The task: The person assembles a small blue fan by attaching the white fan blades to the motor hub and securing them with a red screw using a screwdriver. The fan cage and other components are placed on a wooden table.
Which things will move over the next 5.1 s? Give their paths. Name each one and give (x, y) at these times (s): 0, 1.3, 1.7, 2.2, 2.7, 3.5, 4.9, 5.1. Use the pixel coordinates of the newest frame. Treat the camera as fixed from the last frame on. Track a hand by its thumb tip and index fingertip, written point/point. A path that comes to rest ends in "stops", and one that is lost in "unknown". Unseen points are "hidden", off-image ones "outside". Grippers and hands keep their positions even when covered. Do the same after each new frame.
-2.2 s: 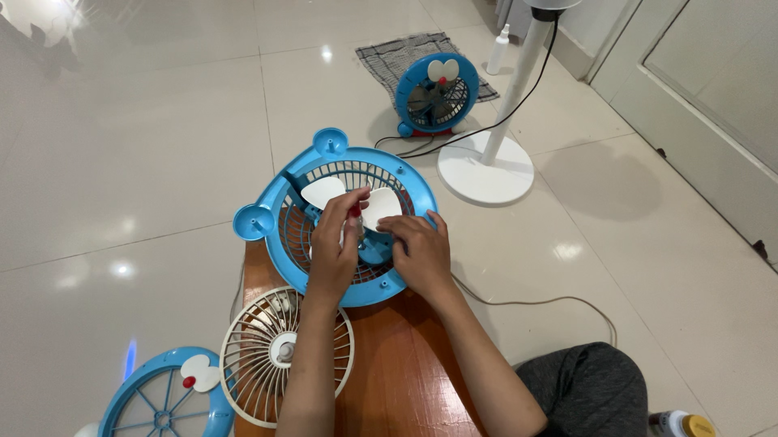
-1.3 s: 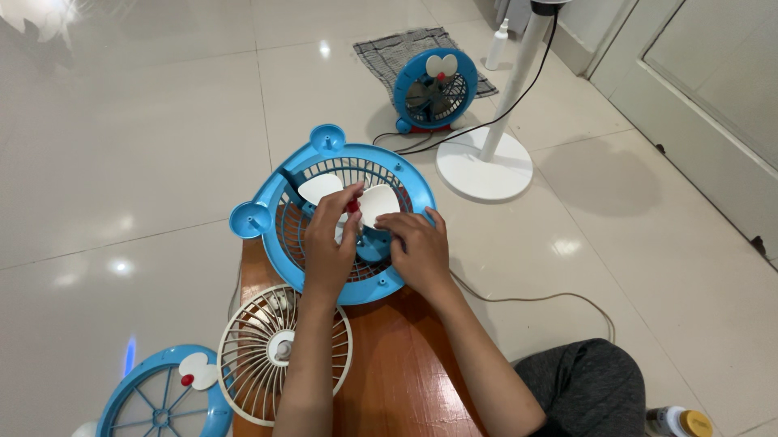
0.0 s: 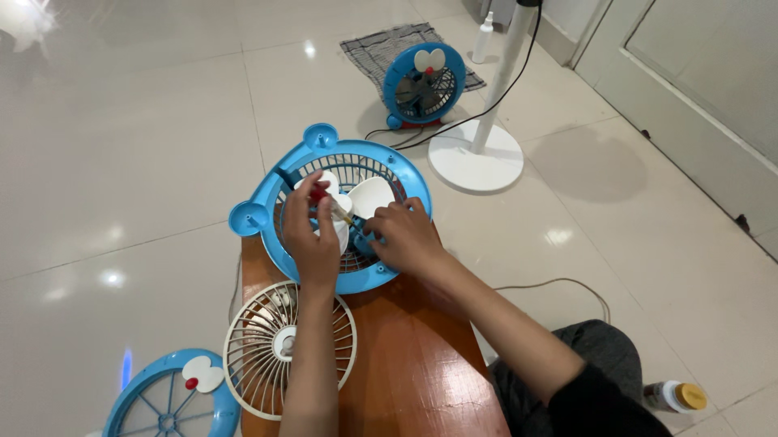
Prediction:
red-capped screwdriver with clear handle: (340, 211) (311, 206) (314, 209) (305, 209) (246, 214) (259, 287) (305, 257) (306, 241)
left hand: (324, 197)/(319, 173) (287, 198)/(273, 180) (289, 201)/(275, 184) (276, 204)/(263, 187) (218, 203)/(201, 181) (260, 266)/(251, 240) (306, 241)/(292, 210) (303, 230)/(293, 203)
right hand: (374, 244)/(369, 236) (371, 234)/(366, 234) (371, 235)/(369, 235) (362, 234)/(362, 232) (348, 270)/(348, 264) (328, 328)/(328, 320) (391, 258)/(382, 250) (391, 261)/(385, 259)

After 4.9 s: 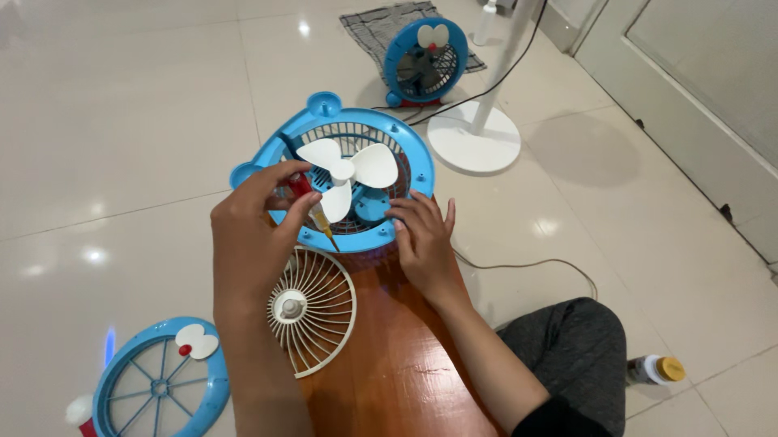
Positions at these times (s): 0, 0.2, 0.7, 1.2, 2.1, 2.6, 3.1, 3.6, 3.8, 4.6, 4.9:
red-capped screwdriver with clear handle: (316, 212) (318, 196) (363, 183) (370, 186) (375, 191) (376, 191) (378, 191) (381, 197) stops
left hand: (318, 197)/(305, 165) (315, 185)/(307, 156) (361, 178)/(356, 152) (369, 181)/(365, 159) (381, 188)/(374, 166) (379, 190)/(374, 168) (376, 187)/(381, 158) (375, 196)/(389, 167) (382, 194)/(388, 169) (374, 193)/(384, 174) (378, 194)/(386, 175)
right hand: (397, 224)/(387, 216) (397, 227)/(390, 225) (418, 218)/(408, 205) (416, 229)/(409, 242) (418, 229)/(410, 242) (418, 229)/(409, 241) (402, 217)/(398, 217) (377, 211)/(382, 198) stops

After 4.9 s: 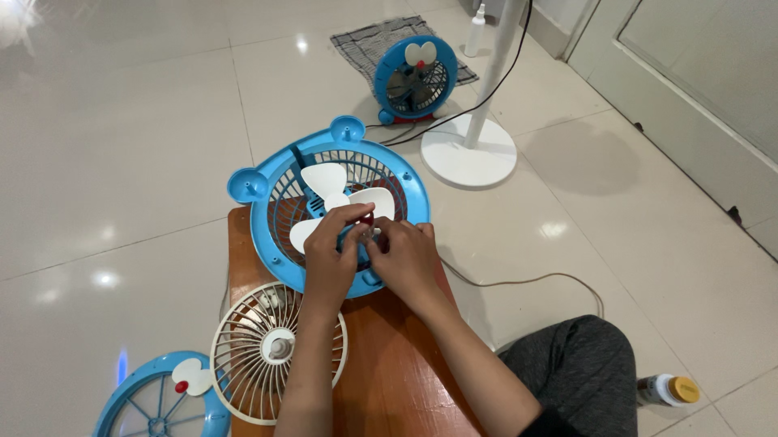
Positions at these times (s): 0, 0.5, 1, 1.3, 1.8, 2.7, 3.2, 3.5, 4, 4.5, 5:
left hand: (361, 226)/(368, 208) (367, 222)/(350, 205) (357, 225)/(363, 207) (364, 225)/(358, 205) (355, 228)/(364, 205) (364, 227)/(367, 206) (366, 226)/(355, 207) (359, 227)/(362, 205) stops

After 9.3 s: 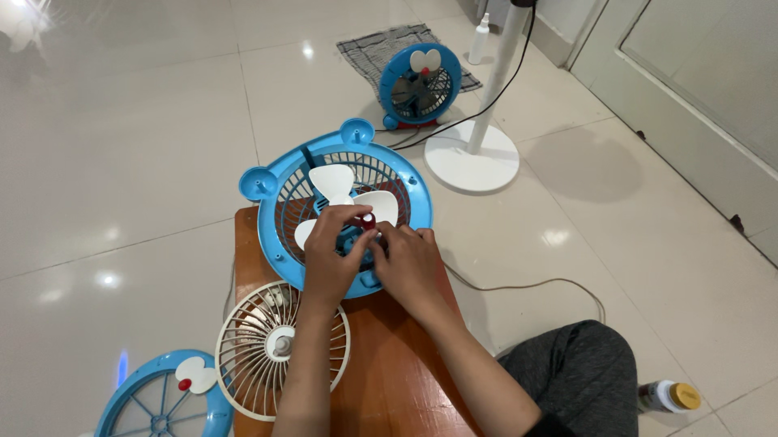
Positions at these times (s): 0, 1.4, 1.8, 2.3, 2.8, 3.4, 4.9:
left hand: (374, 230)/(365, 208) (375, 233)/(365, 207) (374, 230)/(370, 207) (371, 229)/(372, 205) (371, 231)/(378, 202) (373, 231)/(378, 204) (370, 234)/(381, 210)

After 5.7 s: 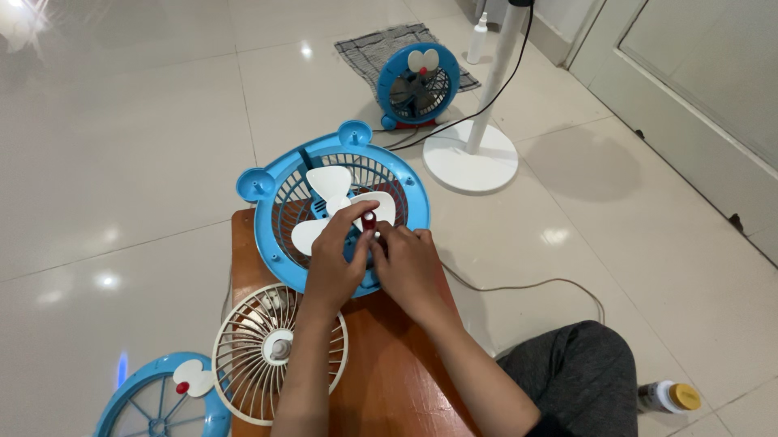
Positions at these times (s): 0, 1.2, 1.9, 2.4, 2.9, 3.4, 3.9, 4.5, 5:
right hand: (374, 243)/(375, 233) (372, 245)/(373, 233) (374, 240)/(375, 240) (370, 244)/(375, 236) (372, 243)/(374, 235) (373, 244)/(374, 232) (396, 237)/(383, 226) (392, 249)/(376, 238) (396, 255)/(376, 235)

